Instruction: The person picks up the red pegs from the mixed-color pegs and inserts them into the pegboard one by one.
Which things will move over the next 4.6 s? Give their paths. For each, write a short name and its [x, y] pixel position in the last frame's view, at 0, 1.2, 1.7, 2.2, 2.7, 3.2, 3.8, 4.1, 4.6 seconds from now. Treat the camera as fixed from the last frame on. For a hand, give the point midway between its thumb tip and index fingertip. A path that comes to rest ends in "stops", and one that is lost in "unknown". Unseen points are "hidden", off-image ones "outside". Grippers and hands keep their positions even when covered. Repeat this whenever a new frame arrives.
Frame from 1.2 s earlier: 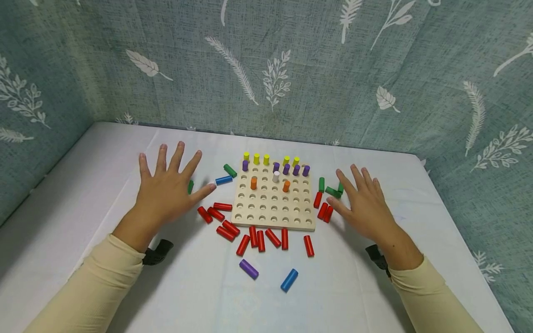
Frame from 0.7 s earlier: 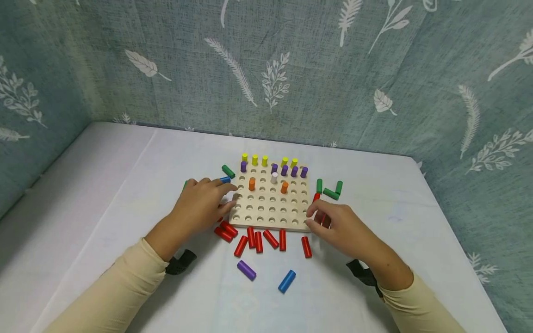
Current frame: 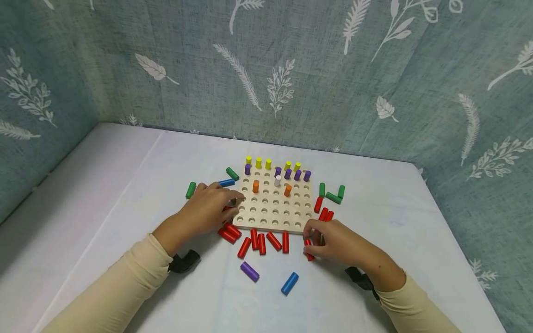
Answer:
red peg: [309, 250] [308, 244] [312, 236] [317, 218] [318, 215] [314, 214] stops
right hand: [297, 246] [295, 247] [298, 239] [305, 222] [309, 213] stops

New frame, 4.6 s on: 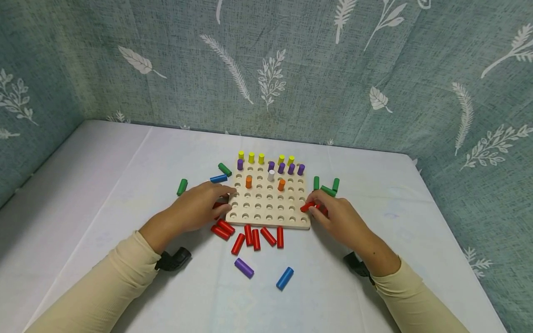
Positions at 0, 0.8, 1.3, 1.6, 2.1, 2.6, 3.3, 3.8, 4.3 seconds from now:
right hand: [299, 208] [299, 208] [301, 205] [310, 201] [317, 204] [315, 209] stops

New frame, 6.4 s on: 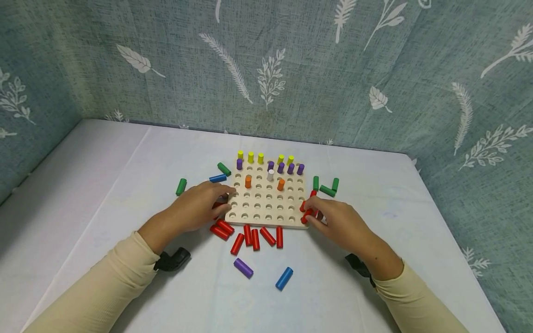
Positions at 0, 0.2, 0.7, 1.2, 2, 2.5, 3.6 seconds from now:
right hand: [298, 217] [297, 217] [297, 216] [297, 216] [301, 211] [306, 208] [309, 213]

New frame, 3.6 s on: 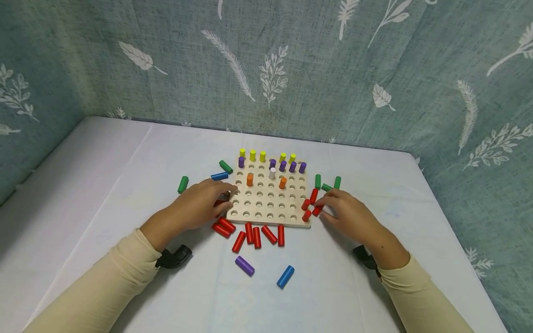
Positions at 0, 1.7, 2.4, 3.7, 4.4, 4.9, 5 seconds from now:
red peg: [318, 209] [320, 213] [321, 208] [321, 199] [310, 188] [306, 193] [305, 194]
right hand: [310, 212] [312, 216] [311, 211] [308, 201] [299, 189] [295, 195] [294, 195]

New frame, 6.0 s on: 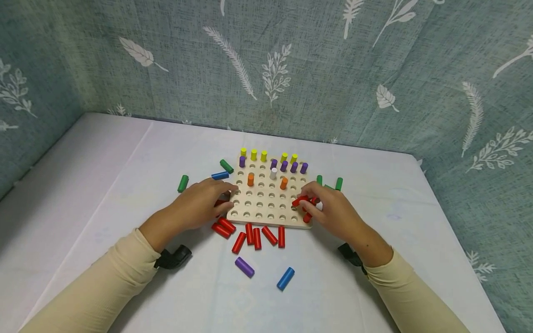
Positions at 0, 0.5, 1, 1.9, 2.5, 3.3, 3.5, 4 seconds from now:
right hand: [293, 201] [291, 204] [291, 204] [290, 205] [298, 197] [306, 196] stops

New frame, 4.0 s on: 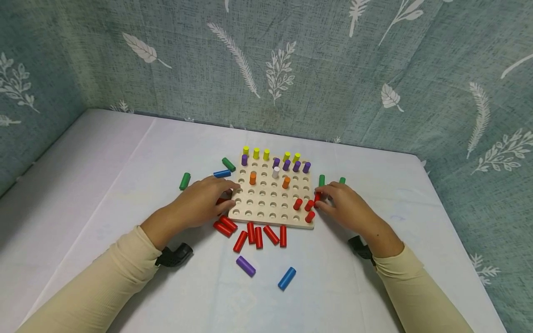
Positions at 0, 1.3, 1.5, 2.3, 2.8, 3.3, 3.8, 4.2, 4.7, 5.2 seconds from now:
red peg: [317, 197] [319, 197] [320, 196] [320, 192] [318, 190] [311, 196] [303, 207] [302, 211] stops
right hand: [308, 198] [308, 200] [308, 199] [308, 194] [307, 188] [301, 196] [295, 207] [293, 212] stops

